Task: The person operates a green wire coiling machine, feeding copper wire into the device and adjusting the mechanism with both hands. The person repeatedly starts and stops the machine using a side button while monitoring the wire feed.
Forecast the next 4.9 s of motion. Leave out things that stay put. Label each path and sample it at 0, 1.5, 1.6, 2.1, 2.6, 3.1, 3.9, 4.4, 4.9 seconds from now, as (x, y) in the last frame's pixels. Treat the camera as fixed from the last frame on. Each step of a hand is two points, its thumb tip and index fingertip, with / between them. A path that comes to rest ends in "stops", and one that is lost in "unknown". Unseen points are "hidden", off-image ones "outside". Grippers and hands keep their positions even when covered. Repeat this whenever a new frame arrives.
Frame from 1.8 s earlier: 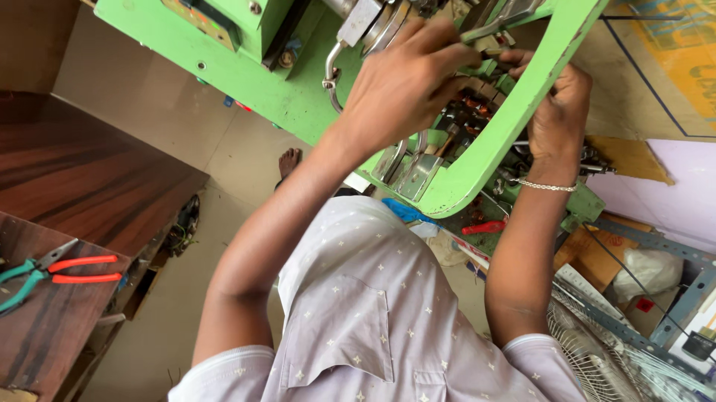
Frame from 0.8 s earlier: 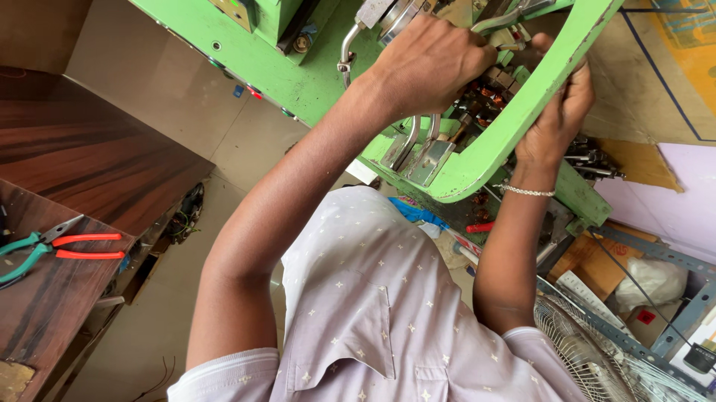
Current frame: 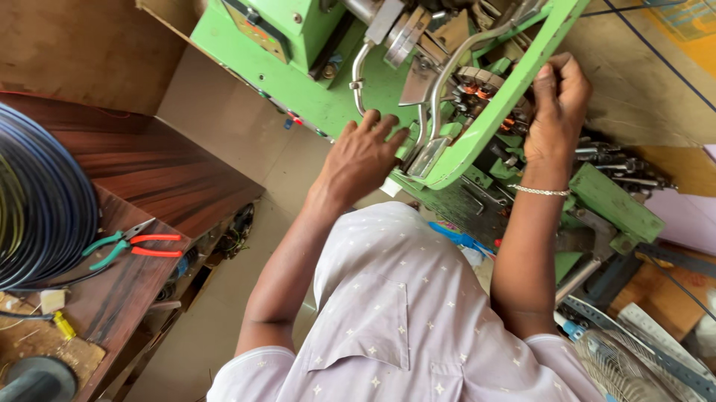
curved chrome winding arm: (357, 85) (359, 67) stops
left hand: (389, 153)/(403, 131) (269, 74)/(233, 29) (270, 67)/(231, 29) (265, 61)/(227, 25) (256, 64)/(230, 22) (260, 62)/(230, 24) (261, 70)/(230, 25) (158, 69)/(165, 57) outside
right hand: (541, 63)/(535, 70) (524, 59)/(525, 62) (523, 60)/(523, 62) (526, 56)/(522, 63) (529, 58)/(525, 65) (529, 58)/(527, 56) (530, 63)/(532, 57) (546, 55)/(551, 54) (521, 35)/(524, 33)

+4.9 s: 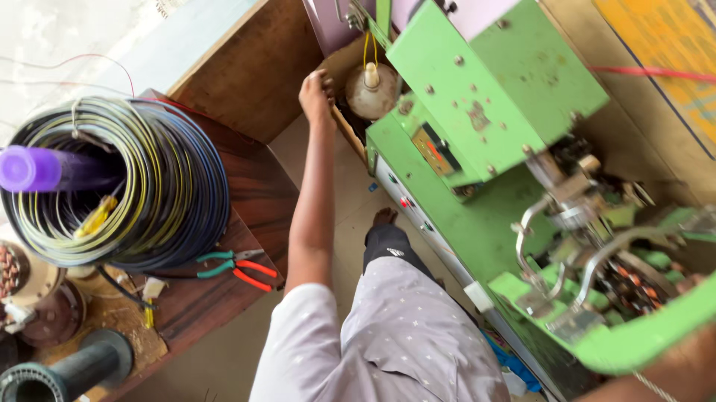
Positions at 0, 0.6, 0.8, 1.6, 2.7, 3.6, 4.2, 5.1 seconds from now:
curved chrome winding arm: (521, 229) (521, 229) (521, 229) (515, 255) (510, 222) (510, 222) hidden hidden
left hand: (313, 73)/(323, 71) outside/(356, 9) (373, 10)/(377, 19) (539, 332)/(546, 309) (476, 214)/(492, 200) (369, 170)/(370, 166) (365, 196)/(369, 183) (382, 303)/(377, 294)
right hand: (674, 280)/(678, 280) (627, 246)/(625, 248) (621, 226)/(618, 228) outside/(714, 325) (709, 323)/(709, 312) (715, 325)/outside outside/(695, 341) outside

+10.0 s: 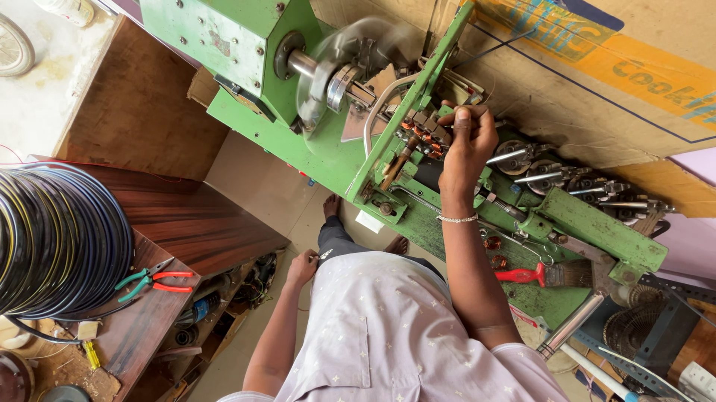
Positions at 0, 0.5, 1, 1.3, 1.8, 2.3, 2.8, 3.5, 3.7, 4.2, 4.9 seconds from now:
left hand: (319, 254)/(318, 251) (319, 255)/(318, 252) (319, 255)/(318, 252) (319, 255)/(319, 252) (320, 255)/(319, 252) (319, 254)/(319, 251) (320, 254)/(319, 251) (321, 248)/(320, 245) (319, 248)/(318, 245) (320, 250)/(320, 247) (293, 236)/(295, 234)
right hand: (462, 108)/(455, 111) (462, 108)/(454, 111) (463, 107)/(455, 113) (463, 108)/(455, 113) (465, 109)/(458, 113) (467, 107)/(460, 111) (468, 107)/(462, 110) (469, 106)/(462, 112) (471, 109)/(464, 113) (471, 108)/(465, 114) (548, 149)/(549, 146)

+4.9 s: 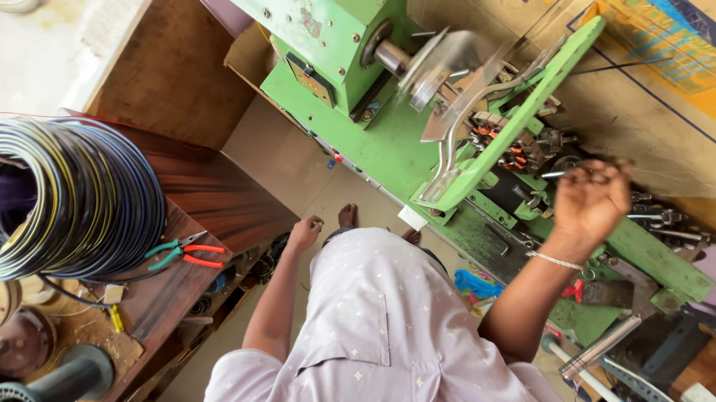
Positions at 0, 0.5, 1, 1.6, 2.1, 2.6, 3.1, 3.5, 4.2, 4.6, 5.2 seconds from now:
round stator with copper coils: (502, 141) (502, 141) (502, 141) (502, 141) (502, 141) (505, 136) (502, 133) (483, 117) (479, 120) (468, 111) (468, 111)
curved chrome winding arm: hidden (400, 73) (393, 90) (384, 108) (384, 109) (382, 113) (386, 116) (386, 117) (379, 122) stops
chrome lever handle: (602, 346) (602, 346) (602, 346) (627, 348) (670, 338) (670, 338) hidden hidden hidden hidden (600, 335)
left hand: (323, 221)/(324, 218) (343, 144)/(343, 138) (413, 120)/(399, 111) (411, 194)/(431, 164) (415, 194)/(439, 166) (407, 185)/(427, 162) (401, 176)/(423, 158) (403, 181)/(425, 158) (402, 172)/(414, 156) (430, 150)/(431, 129) (450, 143)/(450, 109)
right hand: (625, 174)/(625, 170) (663, 376)/(661, 373) (599, 370)/(603, 372) (656, 391)/(640, 389) unknown

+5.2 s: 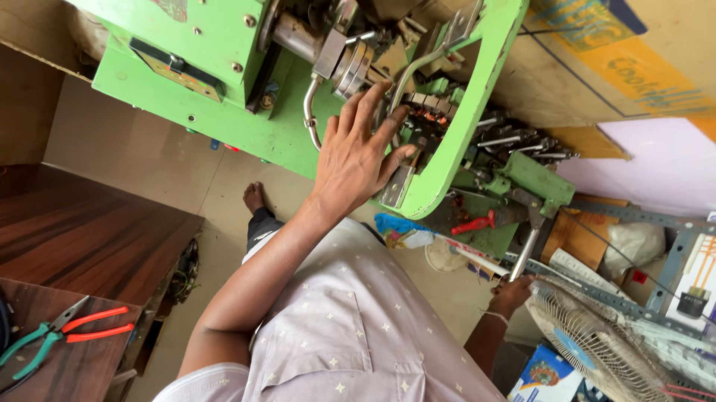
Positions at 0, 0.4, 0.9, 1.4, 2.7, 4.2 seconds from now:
round stator with copper coils: (430, 108) (430, 108) (431, 129) (433, 117) (425, 132) (423, 104)
curved chrome winding arm: (310, 122) (310, 122) (310, 122) (310, 122) (324, 136) (312, 109)
left hand: (412, 148)/(403, 109) (417, 158)/(408, 116) (428, 156)/(413, 114) (430, 149)/(416, 112) (363, 191)/(370, 175) (314, 191)/(291, 158)
right hand: (538, 271)/(512, 273) (558, 217)/(552, 218) (454, 105)/(440, 98) (455, 90)/(434, 96) (449, 100)/(438, 99) (430, 120)/(430, 110)

